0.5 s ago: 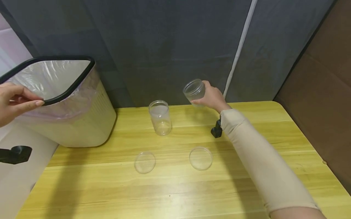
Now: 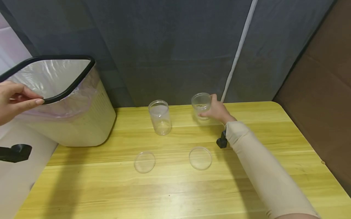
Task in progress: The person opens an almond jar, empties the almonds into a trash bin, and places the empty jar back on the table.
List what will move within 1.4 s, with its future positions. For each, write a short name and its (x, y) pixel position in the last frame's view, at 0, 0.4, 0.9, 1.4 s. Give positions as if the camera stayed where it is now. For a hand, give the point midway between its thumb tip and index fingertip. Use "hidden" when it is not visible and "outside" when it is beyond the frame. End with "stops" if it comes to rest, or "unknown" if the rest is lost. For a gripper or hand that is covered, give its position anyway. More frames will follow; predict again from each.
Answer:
short clear plastic jar: (202, 106) (203, 113) (204, 117) hidden
right hand: (196, 105) (197, 111) (198, 115) unknown

